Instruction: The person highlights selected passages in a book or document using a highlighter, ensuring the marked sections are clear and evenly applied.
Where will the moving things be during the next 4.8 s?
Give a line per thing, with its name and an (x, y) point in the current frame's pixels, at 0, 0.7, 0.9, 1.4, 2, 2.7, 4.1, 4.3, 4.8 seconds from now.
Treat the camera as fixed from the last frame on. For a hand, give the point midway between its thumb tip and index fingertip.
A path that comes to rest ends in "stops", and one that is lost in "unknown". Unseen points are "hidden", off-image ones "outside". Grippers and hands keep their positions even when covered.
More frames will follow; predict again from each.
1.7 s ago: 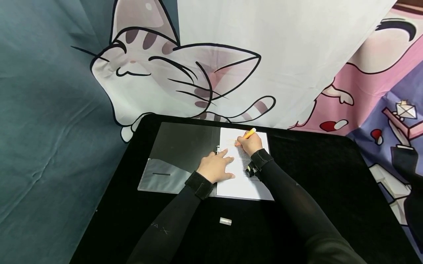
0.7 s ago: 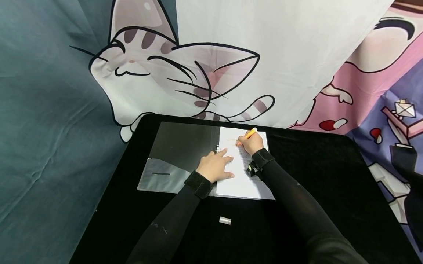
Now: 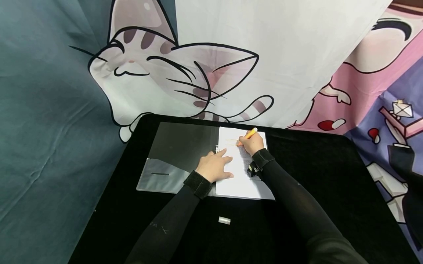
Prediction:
yellow highlighter: (248, 136) (249, 136) (250, 136) (251, 136) (252, 136) (254, 136) (256, 137) stops
right hand: (238, 140) (239, 140) (240, 140) (241, 141) (242, 141) (243, 140) (246, 140) stops

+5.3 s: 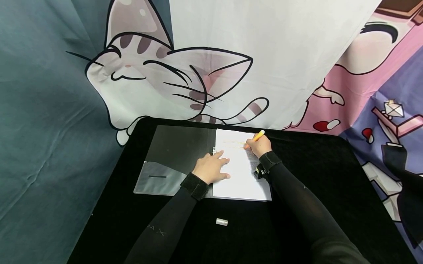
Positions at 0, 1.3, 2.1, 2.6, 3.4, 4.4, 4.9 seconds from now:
yellow highlighter: (255, 139) (258, 139) (260, 139) (261, 139) (262, 139) (264, 139) (266, 139)
right hand: (246, 142) (248, 142) (250, 142) (251, 142) (252, 142) (255, 143) (256, 143)

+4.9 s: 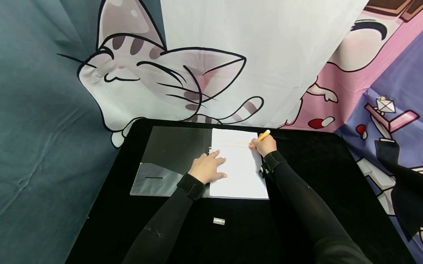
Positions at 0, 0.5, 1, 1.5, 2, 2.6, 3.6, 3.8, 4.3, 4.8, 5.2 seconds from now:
yellow highlighter: (261, 138) (262, 138) (263, 138) (265, 138) (265, 138) (230, 135) stops
right hand: (252, 142) (252, 142) (253, 142) (254, 142) (255, 143) (221, 138) (218, 142) (218, 142) (219, 142) stops

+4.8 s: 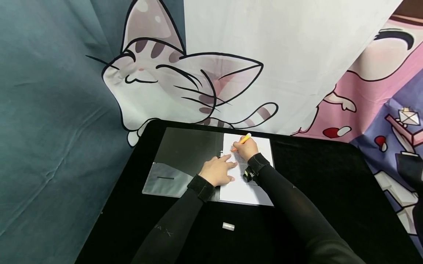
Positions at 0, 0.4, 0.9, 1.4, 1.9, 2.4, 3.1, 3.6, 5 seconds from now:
yellow highlighter: (243, 141) (243, 141) (244, 140) (245, 140) (246, 141) (247, 141) (249, 141) (250, 141) (253, 141)
right hand: (233, 146) (233, 146) (234, 146) (235, 145) (236, 145) (238, 146) (240, 145) (241, 146) (244, 146)

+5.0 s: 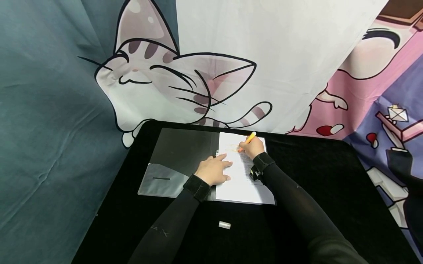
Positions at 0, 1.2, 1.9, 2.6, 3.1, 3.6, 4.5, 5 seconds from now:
yellow highlighter: (248, 140) (251, 140) (252, 141) (253, 141) (255, 141) stops
right hand: (239, 146) (242, 146) (243, 146) (244, 146) (245, 146) stops

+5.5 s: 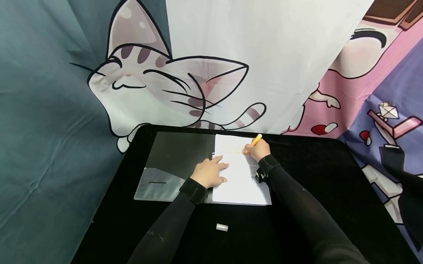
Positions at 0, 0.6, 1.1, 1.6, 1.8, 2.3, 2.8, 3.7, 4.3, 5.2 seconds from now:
yellow highlighter: (254, 142) (254, 142) (255, 143) (257, 143) (256, 143) (257, 143) (258, 143) (260, 143) stops

